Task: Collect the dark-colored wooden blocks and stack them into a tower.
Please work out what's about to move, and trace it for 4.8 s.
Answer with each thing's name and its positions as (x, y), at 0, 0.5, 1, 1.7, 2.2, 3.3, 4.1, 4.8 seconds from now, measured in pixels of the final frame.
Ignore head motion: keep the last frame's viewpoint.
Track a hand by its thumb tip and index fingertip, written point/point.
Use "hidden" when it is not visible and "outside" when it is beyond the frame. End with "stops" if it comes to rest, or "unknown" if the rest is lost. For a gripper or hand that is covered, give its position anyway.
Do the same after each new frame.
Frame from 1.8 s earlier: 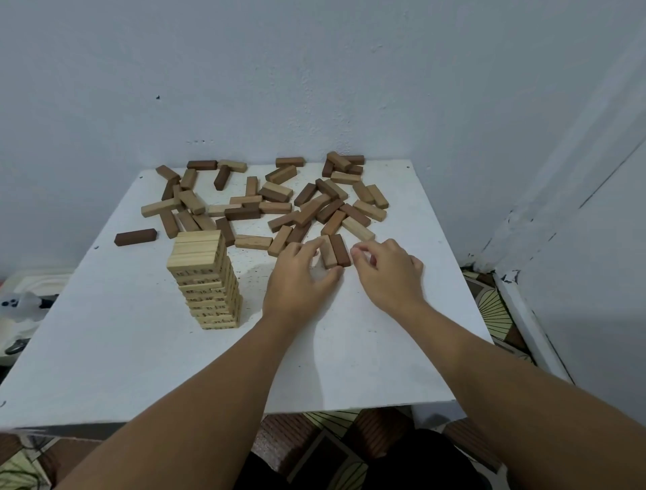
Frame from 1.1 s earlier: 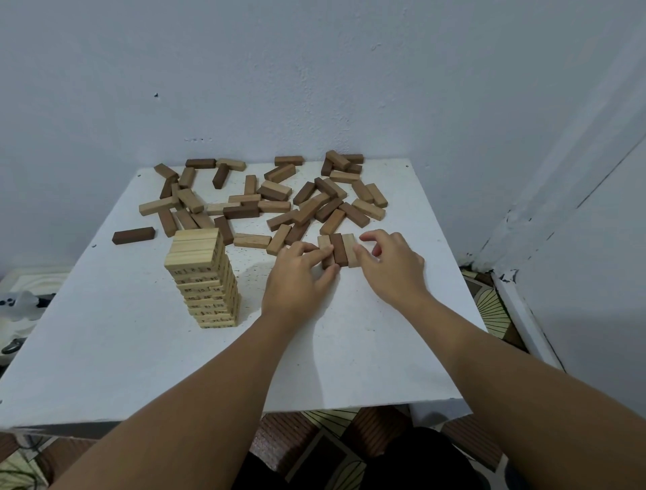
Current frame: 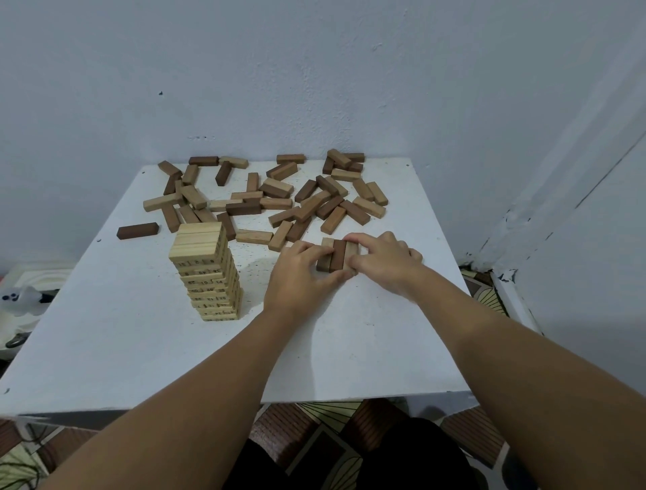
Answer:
pale brown wooden block: (326, 254) (320, 298) stops
dark reddish-brown wooden block: (338, 255) (335, 300) stops
pale brown wooden block: (351, 254) (350, 300) stops
medium brown wooden block: (355, 211) (355, 211) (355, 211) (355, 211) (355, 211) (355, 211) (355, 211) (358, 230)
dark brown wooden block: (298, 229) (298, 229) (298, 229) (298, 229) (298, 229) (298, 229) (303, 235) (309, 241)
left hand: (352, 269)/(335, 248) (345, 332)/(319, 263) (332, 330)/(325, 281) (341, 328)/(333, 280) (342, 328)/(333, 282) (343, 328)/(333, 276) (335, 226)/(332, 217) (324, 236)/(323, 219)
right hand: (356, 258)/(342, 235) (348, 300)/(340, 270) (345, 324)/(345, 278) (342, 324)/(345, 277) (343, 322)/(343, 276) (343, 324)/(345, 274) (368, 242)/(363, 223) (364, 235)/(365, 224)

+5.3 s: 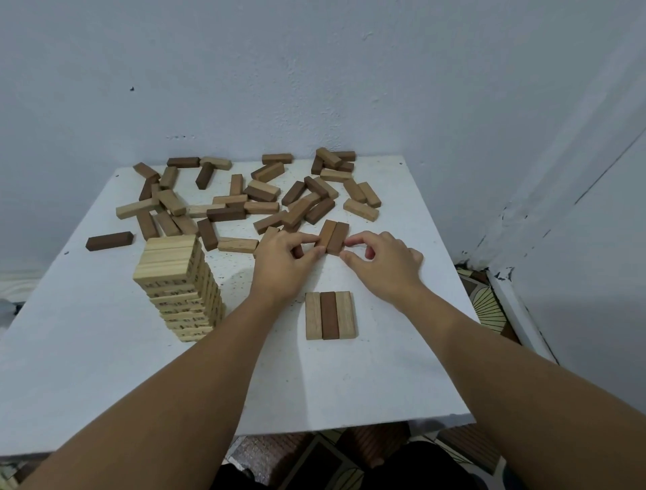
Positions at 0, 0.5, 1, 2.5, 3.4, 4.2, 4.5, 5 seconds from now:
tan wooden block: (361, 210) (360, 218) (354, 239) (337, 252) (331, 254) stops
left hand: (322, 242)/(320, 234) (324, 243)/(318, 230) (331, 246)/(320, 230) (337, 257)/(317, 223) (334, 259)/(316, 227) (328, 257)/(312, 224) (331, 257)/(311, 222) (331, 255)/(307, 218)
right hand: (345, 243)/(349, 239) (361, 233)/(371, 221) (354, 234)/(357, 228) (343, 235)/(336, 217) (347, 237)/(343, 214) (338, 258)/(349, 223) stops

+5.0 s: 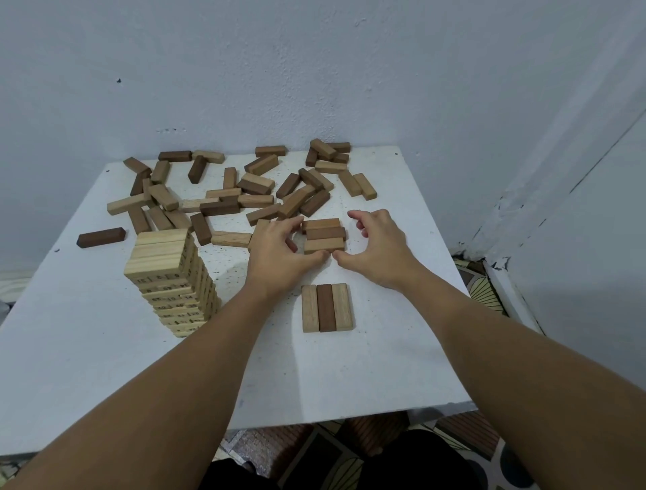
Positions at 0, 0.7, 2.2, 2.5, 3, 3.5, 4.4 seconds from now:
left hand: (327, 247)/(302, 210) (328, 248)/(303, 214) (331, 249)/(299, 217) (330, 249)/(299, 216) (331, 248)/(297, 213) (327, 249)/(299, 215) (322, 254)/(314, 213)
right hand: (330, 250)/(347, 211) (331, 252)/(350, 233) (330, 248)/(349, 220) (331, 247)/(347, 219) (331, 251)/(347, 243) (331, 247)/(348, 227) (336, 252)/(338, 214)

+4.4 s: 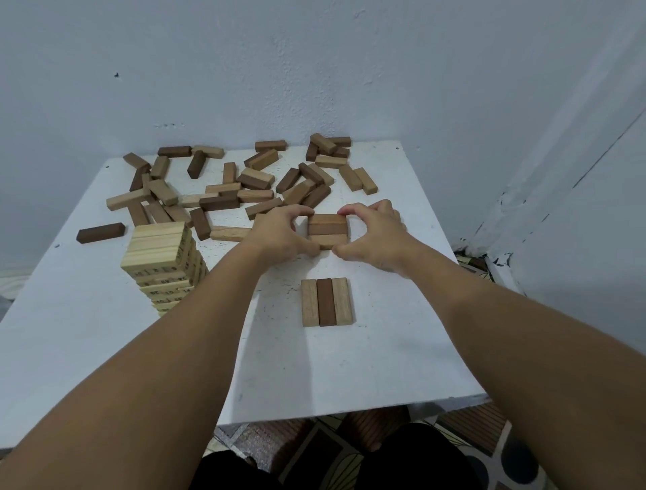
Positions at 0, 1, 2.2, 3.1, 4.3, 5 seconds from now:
orange-brown wooden block: (327, 219) (326, 278) (322, 281) stops
medium brown wooden block: (327, 229) (326, 293) (324, 300) stops
tan wooden block: (328, 240) (328, 310) (323, 317) (324, 317) (325, 318) (316, 323)
left hand: (322, 249)/(314, 208) (318, 318)/(312, 268) (318, 333)/(290, 302) (320, 335)/(290, 318) (317, 334)/(295, 321) (311, 319)/(286, 287)
right hand: (336, 247)/(338, 209) (341, 319)/(339, 269) (337, 326)/(348, 268) (337, 326)/(344, 269) (369, 276)/(356, 303) (376, 270)/(359, 277)

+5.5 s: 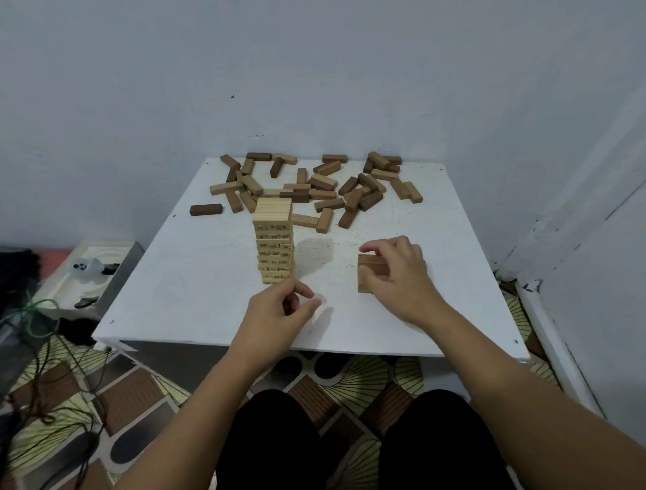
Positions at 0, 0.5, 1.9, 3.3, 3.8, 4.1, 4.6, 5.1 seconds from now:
tower of light numbered blocks: (274, 241) (274, 241) (278, 242) (259, 242) (222, 243) (200, 243) (175, 242) (159, 241)
left hand: (318, 299)/(312, 303) (254, 291)/(242, 261) (268, 280)/(273, 255) (251, 278)/(259, 254) (217, 281)/(226, 256) (196, 280)/(206, 258) (175, 279)/(182, 258) (161, 281)/(165, 261)
right hand: (361, 267)/(359, 250) (290, 285)/(302, 241) (290, 290)/(283, 261) (271, 287)/(267, 262) (232, 289)/(234, 264) (216, 285)/(218, 263) (189, 284)/(197, 261) (177, 282)/(185, 260)

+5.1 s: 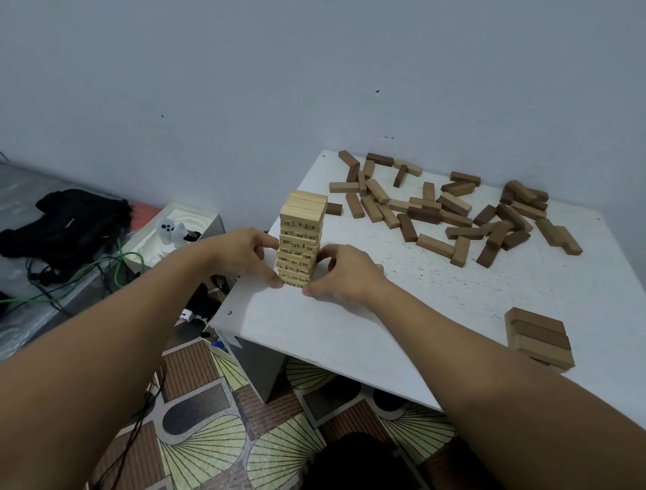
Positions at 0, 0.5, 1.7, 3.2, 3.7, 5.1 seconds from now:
light brown wooden block: (435, 245) (435, 245) (435, 245) (436, 259) stops
tan wooden block: (460, 252) (460, 252) (460, 252) (454, 264) stops
dark brown wooden block: (488, 256) (488, 256) (488, 256) hidden (476, 258) (463, 267)
left hand: (286, 281)/(298, 262) (281, 282)/(293, 260) (375, 303)/(368, 272) (456, 259)/(445, 243) (475, 273)/(452, 244) (458, 285)/(457, 249)
right hand: (303, 287)/(311, 263) (302, 285)/(311, 261) (410, 313)/(421, 268) (456, 278)/(460, 251) (469, 272)/(468, 262) (465, 290)/(463, 251)

